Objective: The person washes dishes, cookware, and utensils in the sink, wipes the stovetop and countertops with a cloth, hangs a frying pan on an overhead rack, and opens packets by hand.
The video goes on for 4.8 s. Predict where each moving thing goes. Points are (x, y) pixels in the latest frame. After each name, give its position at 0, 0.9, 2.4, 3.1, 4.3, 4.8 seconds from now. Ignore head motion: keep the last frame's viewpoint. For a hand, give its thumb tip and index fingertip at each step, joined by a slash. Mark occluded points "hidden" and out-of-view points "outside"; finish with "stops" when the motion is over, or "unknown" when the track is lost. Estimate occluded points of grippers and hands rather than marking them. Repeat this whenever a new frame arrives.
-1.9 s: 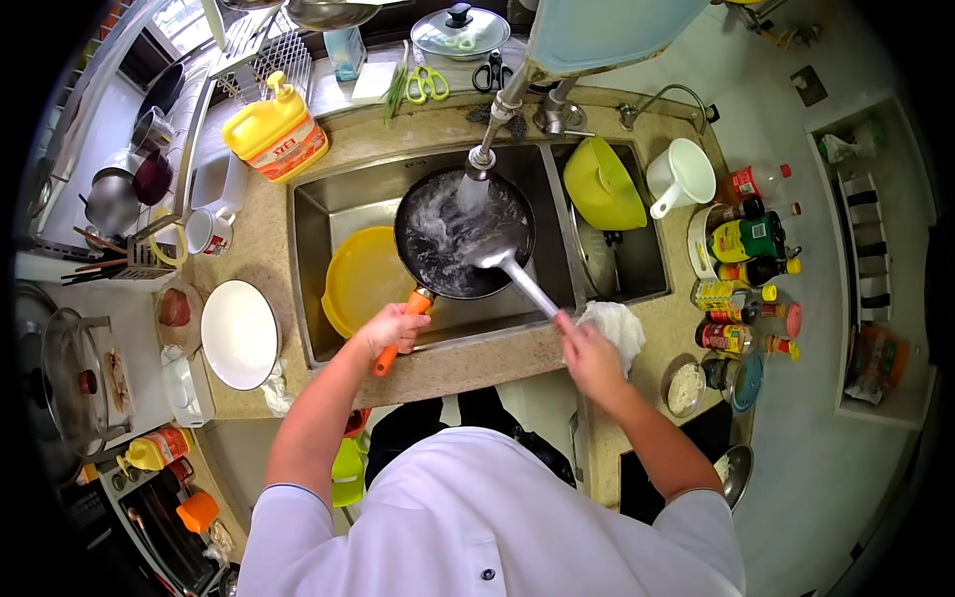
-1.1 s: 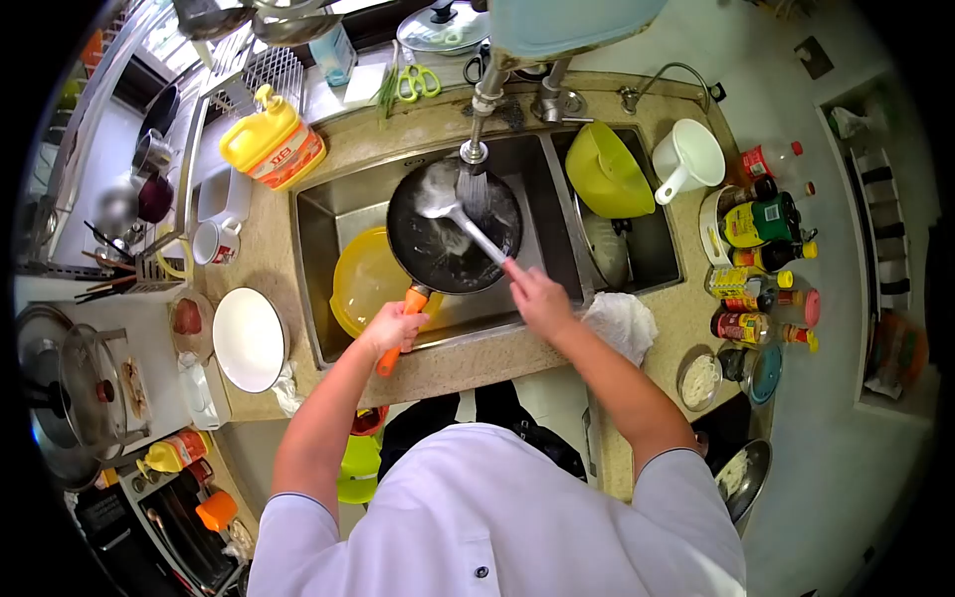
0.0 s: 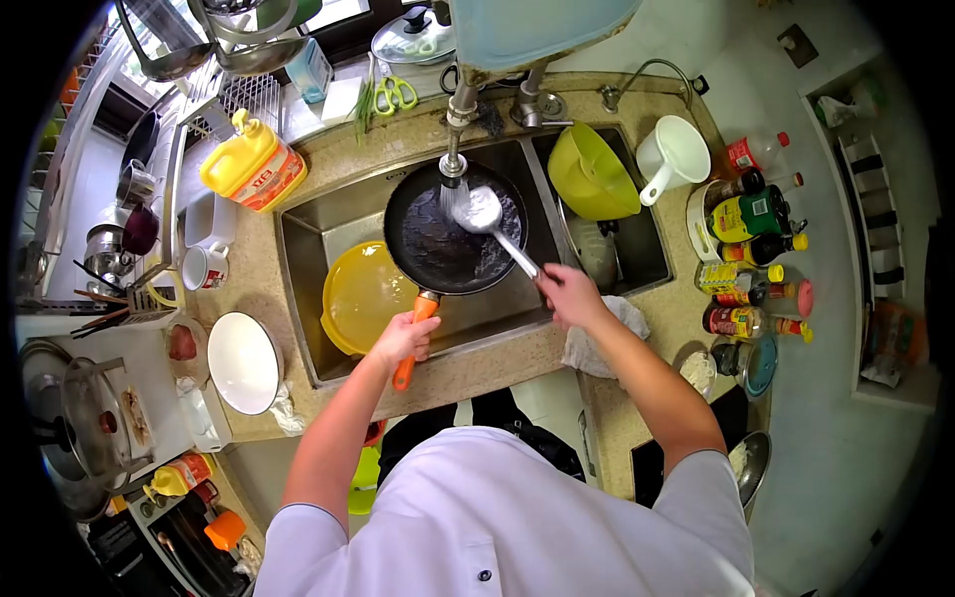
black frying pan with orange handle: (454, 231) (467, 215) (471, 224) (412, 201) (472, 228) (467, 216)
metal spatula with red handle: (500, 236) (459, 215) (480, 262) (490, 262) (458, 257) (459, 240)
left hand: (439, 320)/(425, 326) (440, 309)/(425, 313) (444, 312)/(428, 318) (395, 306)/(388, 311) (447, 318)/(433, 324) (445, 308)/(431, 315)
right hand: (534, 279)/(541, 294) (521, 248)/(528, 251) (542, 279)/(547, 283) (544, 303)/(544, 296) (521, 309)/(505, 288) (527, 301)/(509, 277)

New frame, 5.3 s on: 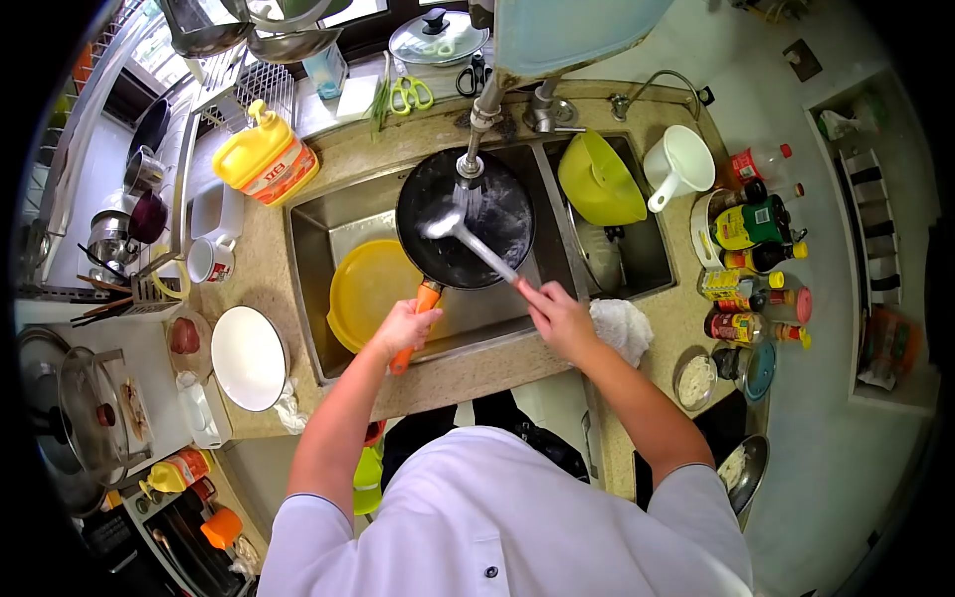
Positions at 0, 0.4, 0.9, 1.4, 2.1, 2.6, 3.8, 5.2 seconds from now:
black frying pan with orange handle: (464, 222) (408, 196) (330, 182) (342, 173) (313, 198) (300, 201) (315, 336) (217, 107)
metal spatula with red handle: (473, 243) (547, 238) (512, 159) (538, 186) (561, 245) (431, 301) (437, 323) (437, 323)
pair of steel ladles: (246, 36) (246, 36) (246, 36) (246, 36) (246, 36) (246, 36) outside (143, 84)
left hand: (439, 312)/(427, 317) (379, 305)/(367, 311) (331, 314)/(323, 324) (332, 312)/(323, 323) (295, 334)/(287, 338) (290, 348)/(284, 345) unknown
right hand: (541, 307)/(531, 280) (607, 278)/(603, 260) (576, 142)/(580, 135) (618, 184)/(620, 176) (624, 292)/(641, 295) (453, 334)/(470, 350) (232, 102)/(327, 97) unknown

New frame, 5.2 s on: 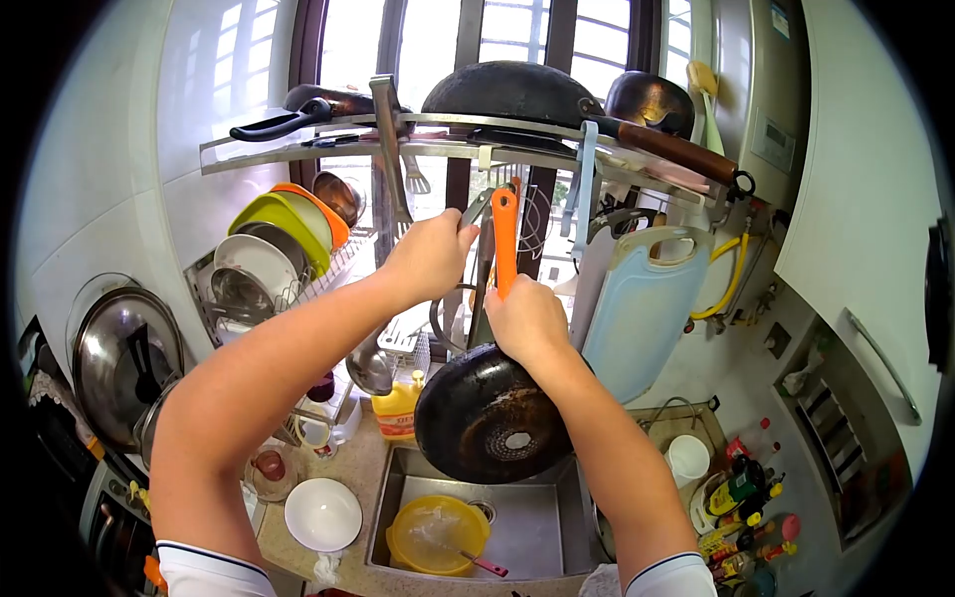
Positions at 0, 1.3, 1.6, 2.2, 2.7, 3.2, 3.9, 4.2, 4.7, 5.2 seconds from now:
black frying pan with orange handle: (495, 409) (494, 407) (490, 406) (506, 360) (463, 368) (454, 365) (493, 355) (481, 359) stops
pair of steel ladles: (391, 325) (413, 304) (405, 308) (481, 284) (491, 245) (490, 231) (489, 225) (490, 222) (492, 227) (495, 228)
left hand: (474, 227)/(455, 231) (450, 225)/(436, 219) (433, 227)/(433, 241) (519, 294)/(524, 311) (504, 266)/(487, 258) (495, 274)/(487, 267) (494, 186)/(498, 179) (506, 185)/(504, 184) stops
right hand: (494, 292)/(511, 300) (494, 289)/(508, 296) (487, 289)/(504, 299) (503, 362)/(503, 344) (533, 271)/(527, 291) (523, 242)/(517, 265) (528, 240)/(523, 273) (524, 237)/(519, 258) (523, 240)/(528, 238) (534, 237)/(532, 241)

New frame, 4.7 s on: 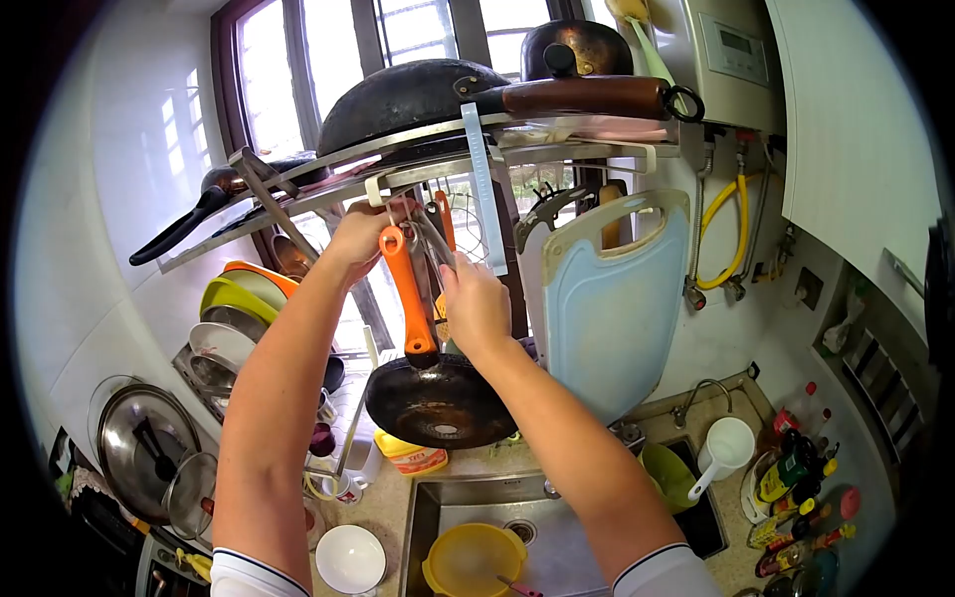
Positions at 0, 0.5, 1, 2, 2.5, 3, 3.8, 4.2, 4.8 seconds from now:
pair of steel ladles: (434, 251) (438, 250) (452, 263) hidden hidden hidden hidden hidden hidden
left hand: (408, 205)/(415, 207) (412, 209)/(418, 207) (411, 211)/(414, 201) (303, 397)/(313, 377) outside outside outside unknown
right hand: (447, 264)/(458, 259) (459, 257)/(463, 261) (480, 302)/(485, 306) (455, 360)/(463, 340) outside outside/(628, 590) unknown

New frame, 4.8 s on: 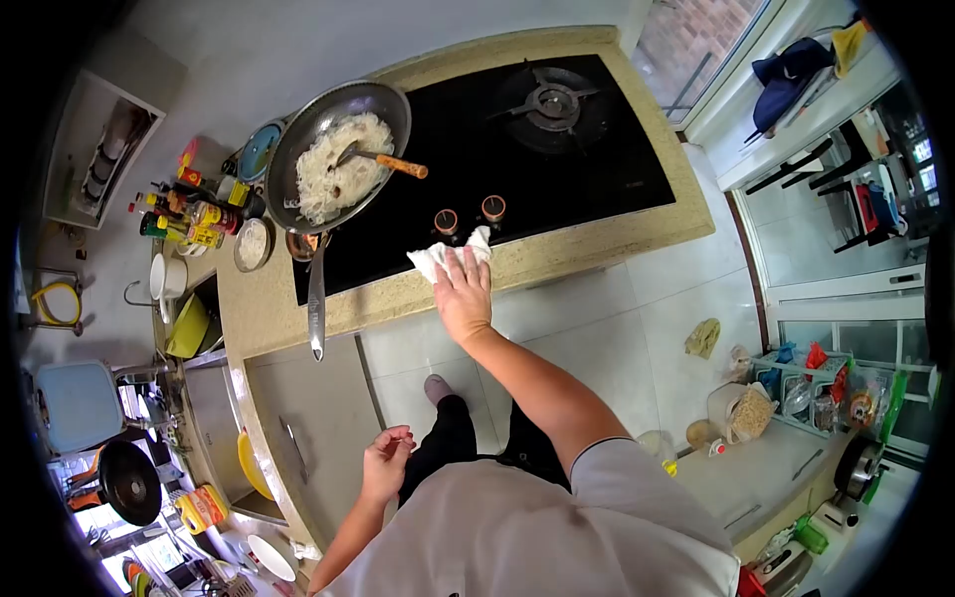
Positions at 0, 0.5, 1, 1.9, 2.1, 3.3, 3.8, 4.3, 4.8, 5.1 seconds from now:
white dishcloth: (448, 257) (326, 294) (204, 433) (262, 523) (272, 511) outside hidden hidden hidden hidden
crumpled white tissue: (306, 551) (306, 551) (306, 551) (316, 550) (399, 532) hidden hidden hidden hidden hidden
left hand: (408, 438)/(410, 432) (328, 455)/(331, 449) (314, 517)/(317, 514) (318, 554)/(317, 557) (396, 531)/(399, 533) outside/(575, 595) outside outside outside outside
right hand: (440, 283)/(444, 263) (374, 305)/(383, 287) (241, 428)/(230, 409) (275, 493)/(271, 497) (278, 490)/(274, 495) outside outside outside outside outside

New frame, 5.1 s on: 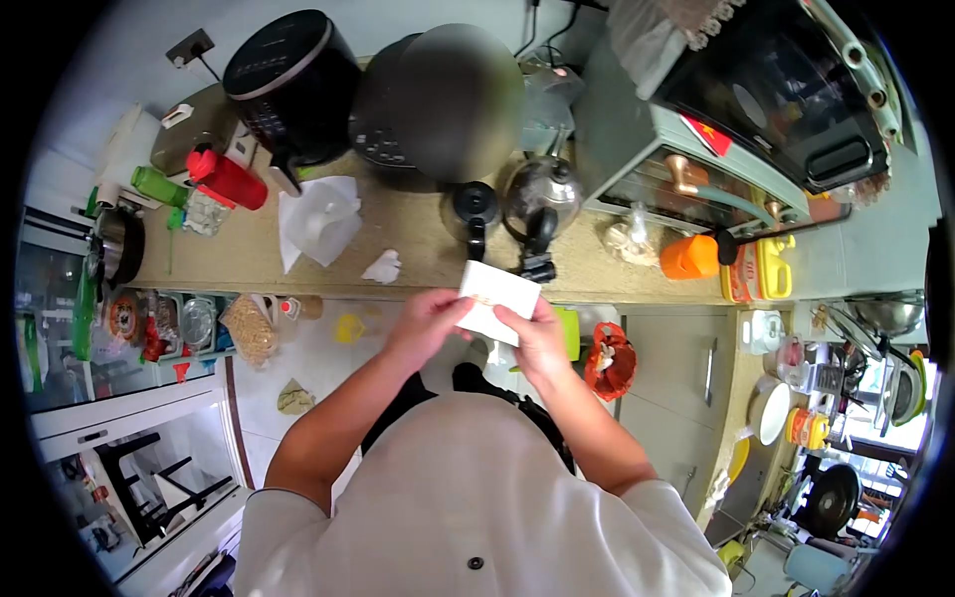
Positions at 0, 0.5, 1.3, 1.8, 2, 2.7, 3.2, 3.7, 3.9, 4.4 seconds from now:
white paper packet with orange print: (497, 301) (465, 317) (267, 301) (279, 300) (275, 307) (176, 338) (147, 318) stops
striped cloth with green trim: (204, 213) (204, 213) (204, 213) (204, 213) (204, 213) (184, 214) (166, 259) stops
green bottle lid with straw: (175, 221) (175, 221) (175, 221) (175, 221) (175, 221) (175, 221) (172, 221) (128, 174) stops
clear glass mug: hidden hidden (210, 203) (210, 203) (210, 203) (210, 203) (210, 203) (210, 203) (210, 203) (185, 211)
left hand: (461, 300)/(468, 302) (371, 280)/(369, 269) (272, 299)/(283, 292) (284, 293)/(301, 283) (282, 298)/(301, 283) (184, 335)/(190, 329) (156, 317)/(160, 314) stops
right hand: (501, 309)/(506, 288) (465, 322)/(468, 308) (378, 227)/(385, 224) (344, 278)/(354, 276) (293, 318)/(294, 309) (175, 253)/(174, 235) (162, 235)/(167, 210) (123, 187)/(118, 168) (129, 190)/(127, 168) (159, 241)/(162, 229)

